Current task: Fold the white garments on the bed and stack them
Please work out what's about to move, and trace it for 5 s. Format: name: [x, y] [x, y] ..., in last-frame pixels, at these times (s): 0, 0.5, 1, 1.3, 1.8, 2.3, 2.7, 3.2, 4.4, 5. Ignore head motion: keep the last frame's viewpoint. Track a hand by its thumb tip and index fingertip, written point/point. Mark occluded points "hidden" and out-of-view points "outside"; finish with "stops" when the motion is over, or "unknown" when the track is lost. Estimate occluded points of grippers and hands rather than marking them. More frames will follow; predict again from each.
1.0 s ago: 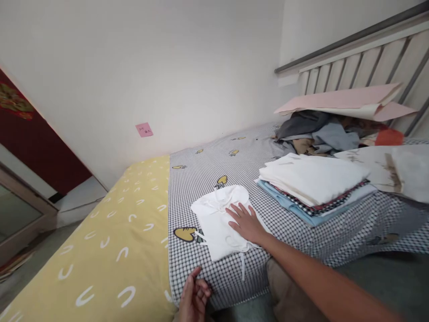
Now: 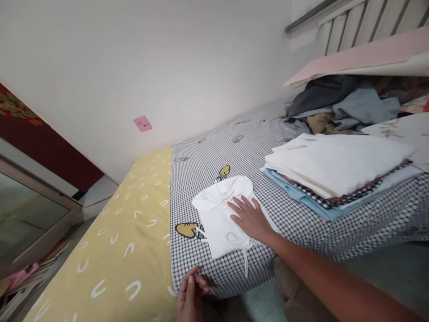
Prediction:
left hand: [191, 277]/[196, 269] [219, 241]/[213, 224] [213, 238]/[218, 234] [196, 204]/[195, 198] [200, 194]/[203, 195] [202, 202]/[205, 205] [203, 205]/[208, 204] [204, 203]/[200, 198] [203, 202]/[206, 199] [197, 206]/[196, 201]
right hand: [232, 215]/[229, 204] [232, 215]/[229, 203] [233, 215]/[229, 203] [234, 216]/[229, 205] [234, 217]/[228, 205] [234, 217]/[228, 206] [239, 186]/[231, 180] [233, 183]/[229, 185] [237, 184]/[230, 176] [236, 192]/[233, 187]

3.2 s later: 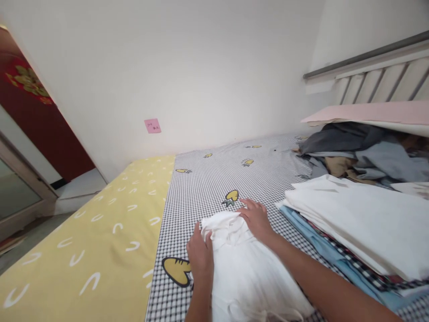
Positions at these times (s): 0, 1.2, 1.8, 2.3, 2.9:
left hand: [205, 231]/[200, 223] [205, 230]/[207, 225] [196, 234]/[194, 226] unknown
right hand: [243, 213]/[237, 214] [250, 217]/[242, 204] [246, 225]/[242, 218] [319, 261]/[307, 246] outside

